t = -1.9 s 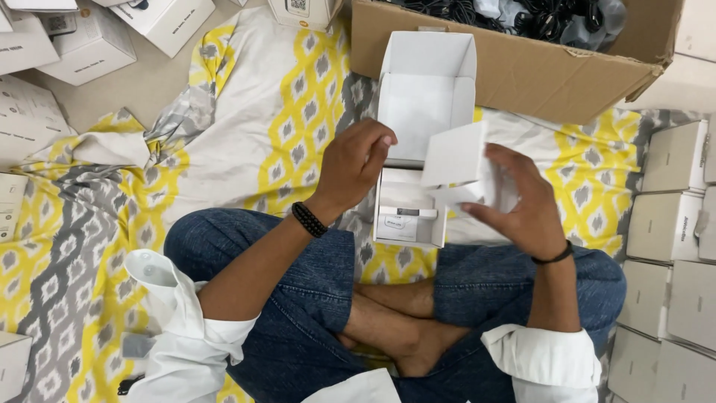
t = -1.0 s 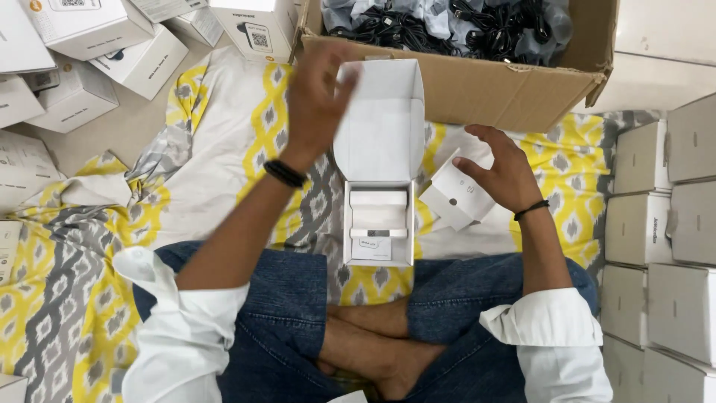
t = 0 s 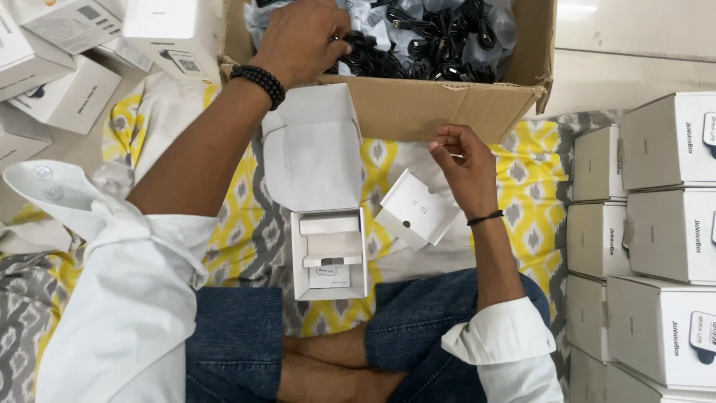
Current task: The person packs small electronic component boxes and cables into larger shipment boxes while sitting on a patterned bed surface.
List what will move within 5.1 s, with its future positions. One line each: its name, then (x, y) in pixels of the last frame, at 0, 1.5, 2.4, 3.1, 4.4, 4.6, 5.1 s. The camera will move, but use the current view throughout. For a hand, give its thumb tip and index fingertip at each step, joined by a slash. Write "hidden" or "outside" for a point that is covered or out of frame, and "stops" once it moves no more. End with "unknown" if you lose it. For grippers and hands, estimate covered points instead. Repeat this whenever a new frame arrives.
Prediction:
coiled black USB cable: (358, 47) (332, 246) (332, 246) (332, 246) hidden hidden hidden
power adapter in translucent wrap: hidden hidden (353, 13) (303, 214) (315, 250) (328, 283) (321, 282)
left hand: (345, 48)/(339, 36) (326, 19)/(328, 19) (360, 40)/(347, 11) (297, 220)/(305, 207) (318, 249)/(317, 222) (326, 279)/(329, 257) (301, 234)/(305, 228)
right hand: (433, 146)/(439, 132) (398, 169)/(393, 167) (404, 158)/(398, 151) (321, 224)/(321, 207) (306, 281)/(326, 248) (323, 300)/(338, 279) (319, 302)/(336, 287)

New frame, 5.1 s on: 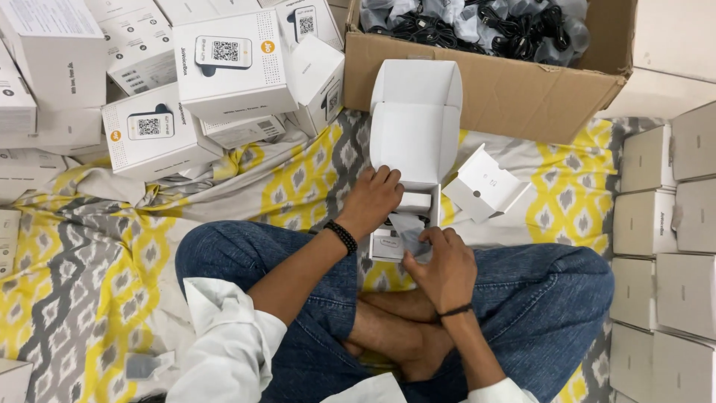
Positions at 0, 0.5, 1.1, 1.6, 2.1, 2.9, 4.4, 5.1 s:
power adapter in translucent wrap: (411, 235) (405, 215) (405, 211) (403, 206) (403, 206) (402, 206) (402, 202) (403, 200)
right hand: (408, 253)/(424, 240) (396, 228)/(411, 218) (396, 221)/(413, 216) (405, 216)/(409, 211) (402, 218)/(411, 218) (395, 215)/(412, 216) (394, 210)/(412, 205) (396, 203)/(414, 202)

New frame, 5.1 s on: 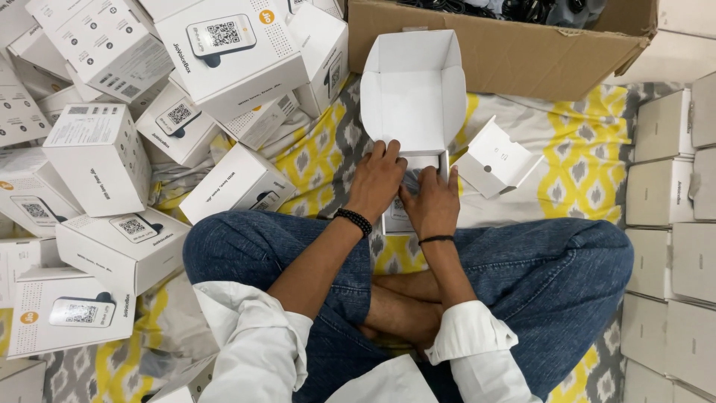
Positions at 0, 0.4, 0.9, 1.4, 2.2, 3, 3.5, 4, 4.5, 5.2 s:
white product box with hinged lid: (414, 170) (414, 170) (414, 170) (414, 170) (414, 170) (414, 170) (414, 170) (414, 170) (420, 168) (427, 192)
folded white cardboard insert: (498, 158) (498, 158) (498, 158) (510, 165) (461, 179) (423, 181) (422, 181) (422, 177) (419, 179) hidden
left hand: (393, 175)/(396, 169) (394, 172)/(394, 172) (391, 171)/(395, 166) (454, 169)/(466, 153) (418, 209)/(423, 175) (390, 210)/(394, 190) (399, 209)/(390, 189) (401, 195)/(397, 166) (360, 108)/(375, 106) (369, 178)/(378, 158)
right hand: (403, 186)/(422, 185) (421, 190)/(419, 184) (419, 185)/(420, 185) (503, 192)/(522, 171) (484, 210)/(503, 180) (441, 210)/(458, 181) (437, 214)/(453, 183) (446, 214)/(455, 175) (507, 104)/(461, 106) (494, 179)/(463, 158)

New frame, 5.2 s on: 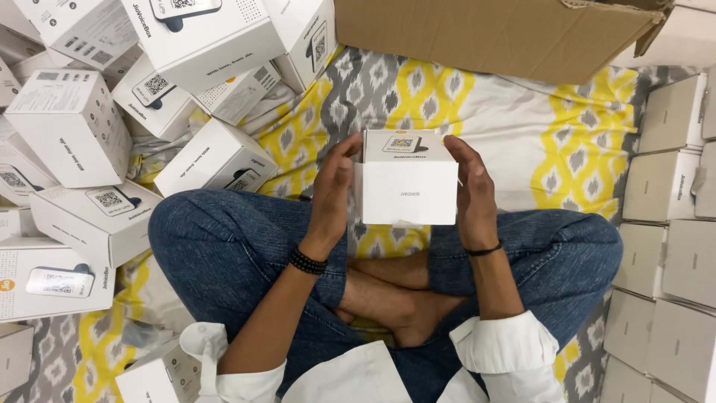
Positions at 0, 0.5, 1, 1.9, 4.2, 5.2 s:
white product box with hinged lid: (407, 177) (399, 191) (427, 157) (426, 140) hidden hidden
white product box with hinged lid: (207, 28) (207, 28) (207, 28) (207, 28) (207, 28) (272, 26)
left hand: (341, 161)/(358, 139) (389, 205)/(361, 159) (371, 178)/(376, 152) (392, 146)/(379, 124) (534, 77)/(550, 36) (157, 13)/outside
right hand: (477, 165)/(450, 141) (412, 197)/(438, 163) (487, 179)/(472, 148) (442, 154)/(463, 126) (707, 25)/outside (316, 108)/(319, 25)

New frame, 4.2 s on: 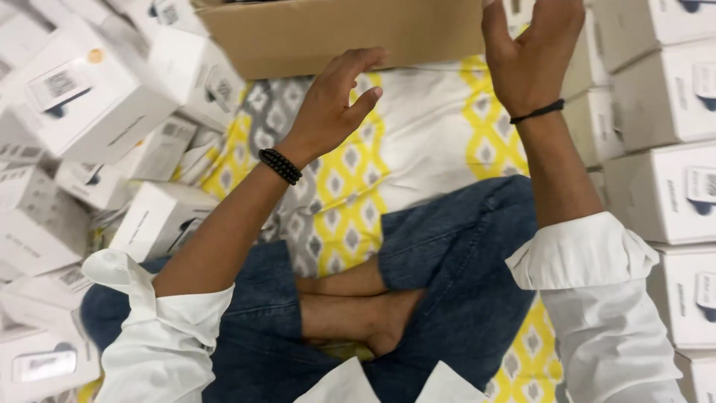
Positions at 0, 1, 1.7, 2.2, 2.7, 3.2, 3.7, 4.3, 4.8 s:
white product box with hinged lid: (84, 95) (155, 103) (345, 166) (344, 178) (336, 184) (320, 173) (323, 155) (313, 183) (323, 183)
left hand: (378, 89)/(379, 50) (23, 135)/(51, 99) (306, 192)/(298, 178) (300, 208)/(299, 213) (300, 234)/(309, 222) (304, 221)/(320, 218) (305, 216)/(326, 220) (263, 99)/(271, 90) (287, 163)/(294, 152)
right hand: (496, 8)/outside (194, 170)/(158, 107) (384, 160)/(376, 142) (372, 157)/(371, 135) (370, 172)/(374, 147) (344, 276)/(335, 259) (324, 208)/(327, 207) (323, 252)/(326, 230) (325, 200)/(302, 175)

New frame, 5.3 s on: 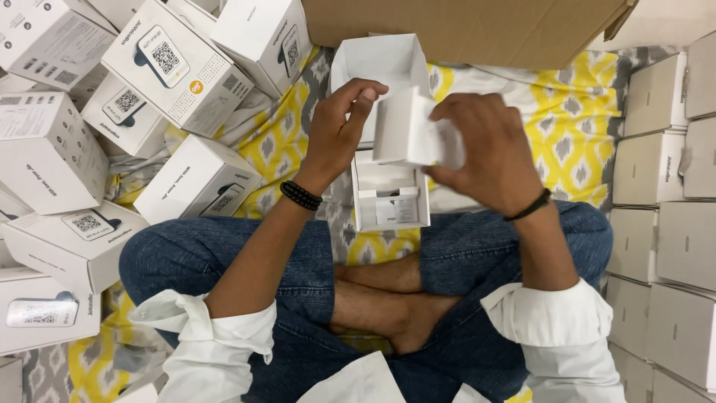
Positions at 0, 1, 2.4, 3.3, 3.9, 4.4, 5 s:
white product box with hinged lid: (388, 174) (378, 190) stops
folded white cardboard insert: (414, 129) (457, 128) stops
coiled black USB cable: hidden hidden outside outside (463, 74) (358, 188) (358, 188)
power adapter in translucent wrap: hidden hidden hidden hidden (383, 68) (364, 139) (371, 161)
left hand: (373, 91)/(383, 92) outside outside unknown
right hand: (432, 172)/(437, 122) (500, 54)/(510, 41) (589, 12)/(574, 14) (584, 9)/(575, 10) (456, 109)/(445, 93) (377, 183)/(374, 165) (374, 186)/(378, 166)

